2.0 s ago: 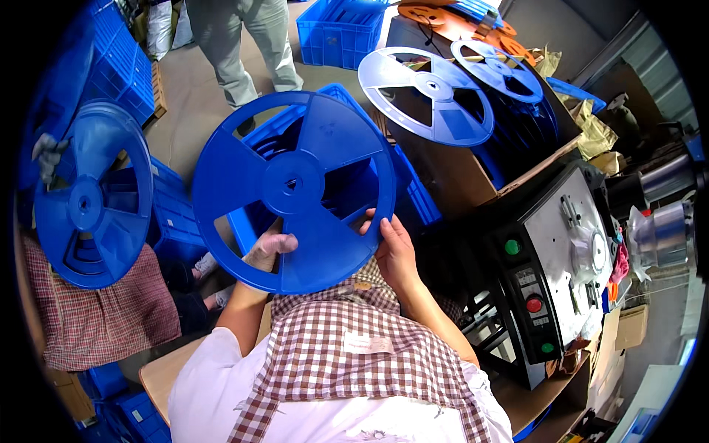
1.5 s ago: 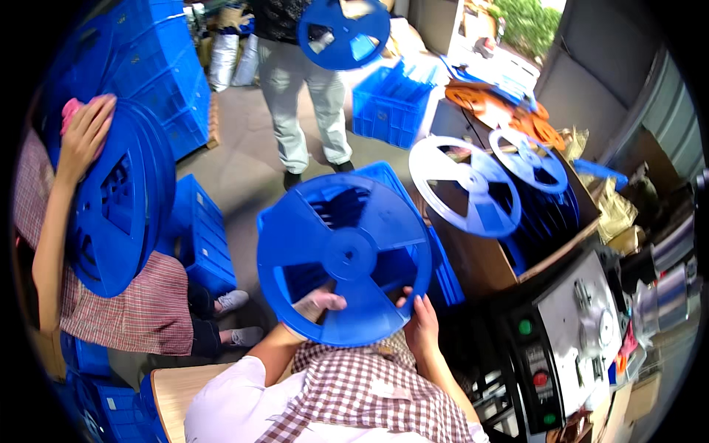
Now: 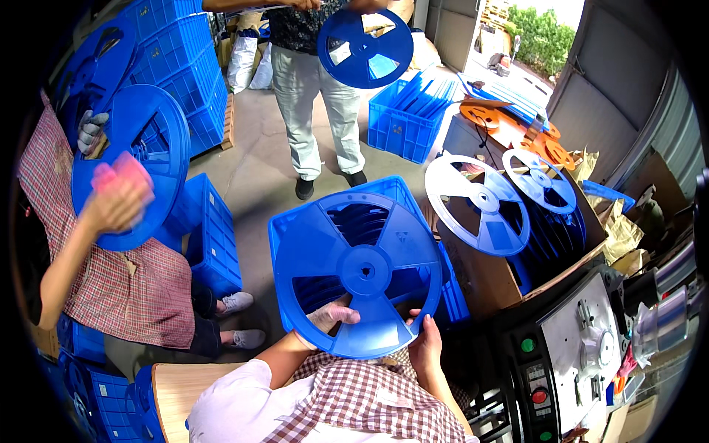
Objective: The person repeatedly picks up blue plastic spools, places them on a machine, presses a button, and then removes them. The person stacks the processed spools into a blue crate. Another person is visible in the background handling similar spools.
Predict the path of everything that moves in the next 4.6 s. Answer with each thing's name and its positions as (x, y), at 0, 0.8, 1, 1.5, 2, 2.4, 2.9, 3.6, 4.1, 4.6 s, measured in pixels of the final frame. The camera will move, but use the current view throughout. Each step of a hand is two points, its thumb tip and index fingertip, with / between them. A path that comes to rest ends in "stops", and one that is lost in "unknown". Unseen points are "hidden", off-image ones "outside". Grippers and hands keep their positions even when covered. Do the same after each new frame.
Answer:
blue plastic spool half: (363, 271) (366, 272) (368, 272) (369, 271) (367, 273) (366, 274) (366, 273) (374, 264) (407, 251) (453, 367)
left hand: (361, 315)/(371, 291) (360, 314)/(372, 292) (363, 314)/(374, 293) (364, 313)/(375, 294) (358, 311)/(374, 294) (354, 314)/(368, 294) (354, 313)/(371, 293) (350, 302)/(378, 288) (311, 297)/(315, 277) (391, 369)/(424, 337)
right hand: (429, 315)/(413, 312) (428, 316)/(411, 312) (430, 317)/(411, 312) (431, 317)/(411, 313) (430, 318)/(411, 313) (430, 318)/(410, 314) (429, 318)/(410, 314) (425, 322)/(417, 303) (446, 315)/(438, 300) (475, 436)/(461, 427)

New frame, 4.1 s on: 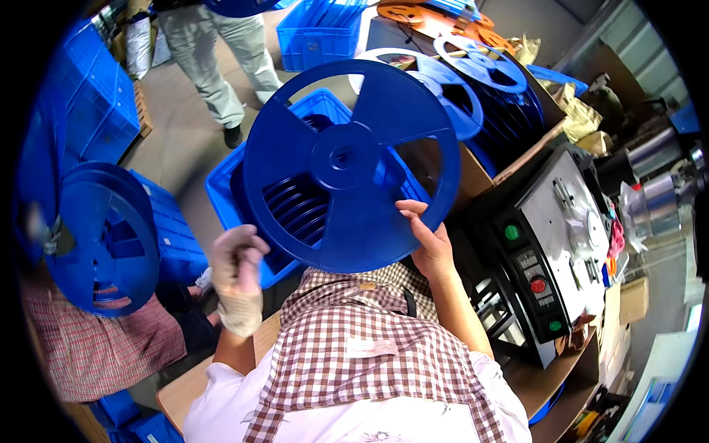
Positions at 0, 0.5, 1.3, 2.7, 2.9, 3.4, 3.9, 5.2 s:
blue plastic spool half: (346, 159) (439, 277) (525, 307) (517, 285) (489, 264) (523, 332) (491, 254) (472, 242)
blue plastic spool half: hidden hidden outside (538, 308) (515, 292) (496, 333) (527, 311) (516, 304)
left hand: (257, 250)/(252, 226) (373, 298)/(397, 251) (504, 342)/(513, 311) (513, 324)/(537, 294) (491, 317)/(512, 284) (480, 339)/(527, 309) (489, 308)/(500, 282) (484, 310)/(489, 294)
right hand: (413, 219)/(398, 204) (489, 350)/(470, 343) (567, 396)/(570, 390) (487, 371)/(530, 357) (476, 351)/(507, 327) (494, 344)/(497, 327) (507, 338)/(539, 313) (501, 330)/(532, 305)

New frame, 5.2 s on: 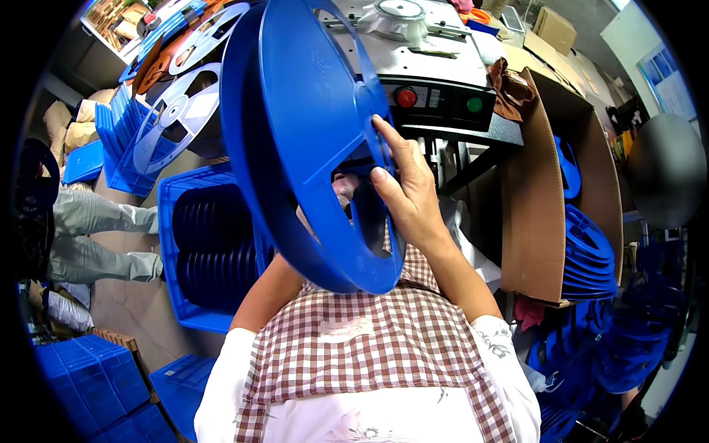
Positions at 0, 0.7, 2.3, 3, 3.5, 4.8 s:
blue plastic spool half: (266, 155) (292, 126) (300, 140) (270, 137) (402, 23) (392, 17)
blue plastic spool half: (343, 144) (379, 117) (370, 132) (367, 113) (404, 7) (395, 5)
left hand: (349, 177)/(344, 160) (369, 163)/(369, 159) (373, 164)/(368, 131) (387, 161)/(375, 119) (356, 20)/(359, 11) (315, 113)/(293, 84)
right hand: (367, 176)/(376, 122) (399, 161)/(415, 110) (395, 161)/(400, 115) (396, 163)/(412, 100) (413, 15)/outside (484, 114)/(497, 101)

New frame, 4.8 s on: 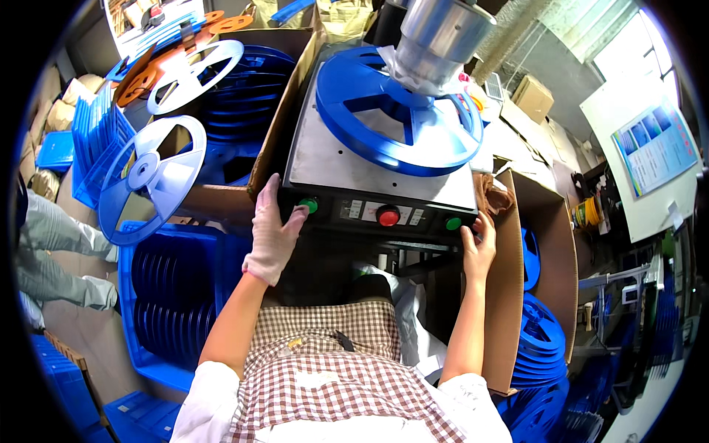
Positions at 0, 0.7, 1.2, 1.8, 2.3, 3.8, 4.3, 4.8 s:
blue plastic spool half: (397, 115) (397, 115) (397, 115) (399, 106) (365, 261) (156, 335) (147, 314) (160, 279)
blue plastic spool half: (402, 97) (402, 97) (402, 97) (406, 93) (369, 246) (159, 333) (152, 312) (169, 278)
left hand: (295, 212)/(278, 177) (288, 306)/(292, 291) (276, 337)/(277, 324) (278, 335)/(282, 322) (242, 318)/(252, 290) (124, 357)/(132, 352) (111, 316)/(118, 311) (145, 271)/(145, 263)
right hand: (464, 229)/(478, 215) outside (417, 194)/(411, 171) (413, 135)/(400, 117) (507, 314)/(491, 275) (216, 357)/(201, 339) (291, 324)/(286, 311) (301, 320)/(297, 306)

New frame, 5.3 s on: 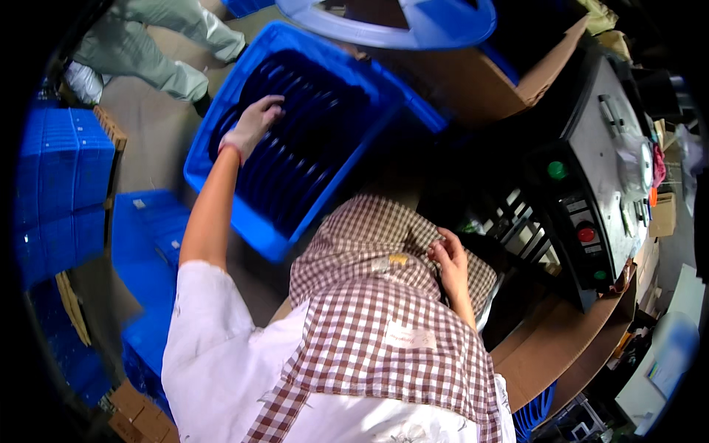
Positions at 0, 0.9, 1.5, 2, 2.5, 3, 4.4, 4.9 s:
blue plastic spool half: hidden (562, 414) (542, 385) (586, 401) (557, 212) (544, 211) (579, 327) (596, 381)
left hand: (282, 107)/(288, 99) outside (526, 197)/(542, 169) (556, 332)/(569, 284) (523, 224)/(531, 247) (490, 227)/(511, 230) outside outside
right hand: (436, 245)/(438, 229) (585, 372)/(593, 365) (545, 372)/(552, 372) (567, 414)/(573, 415) (558, 378)/(585, 372) (503, 318)/(531, 304) (556, 348)/(590, 349) (573, 387)/(577, 372)

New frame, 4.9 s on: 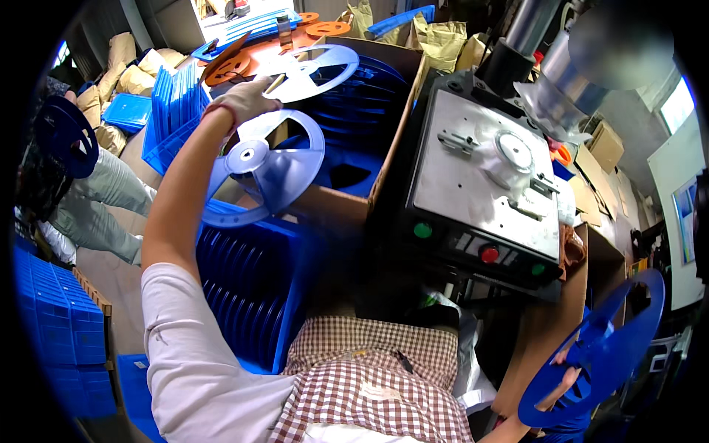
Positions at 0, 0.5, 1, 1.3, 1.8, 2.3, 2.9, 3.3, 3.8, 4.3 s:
blue plastic spool half: (596, 346) (599, 356) (543, 330) (493, 389) (500, 351) (442, 355) (449, 340) (459, 338) (468, 325) (472, 322)
blue plastic spool half: (308, 70) (320, 49) (469, 241) (494, 319) (388, 265) (321, 256) (325, 265) (357, 267) (384, 264) (391, 263)
left hand: (279, 107)/(270, 84) (302, 68)/(302, 63) (393, 386)/(422, 389) (436, 434)/(459, 390) (422, 351)/(430, 317) (412, 337)/(397, 282) (452, 358)/(419, 296) (430, 355)/(421, 299) (438, 344)/(436, 303) (433, 331)/(435, 300)
right hand: (568, 370)/(567, 355) (580, 373)/(570, 355) (526, 347)/(487, 309) (523, 358)/(494, 333) (463, 355)/(479, 300) (444, 355)/(472, 299) (448, 352)/(466, 296) (454, 351)/(472, 296) (453, 346)/(467, 293) (453, 343)/(466, 292)

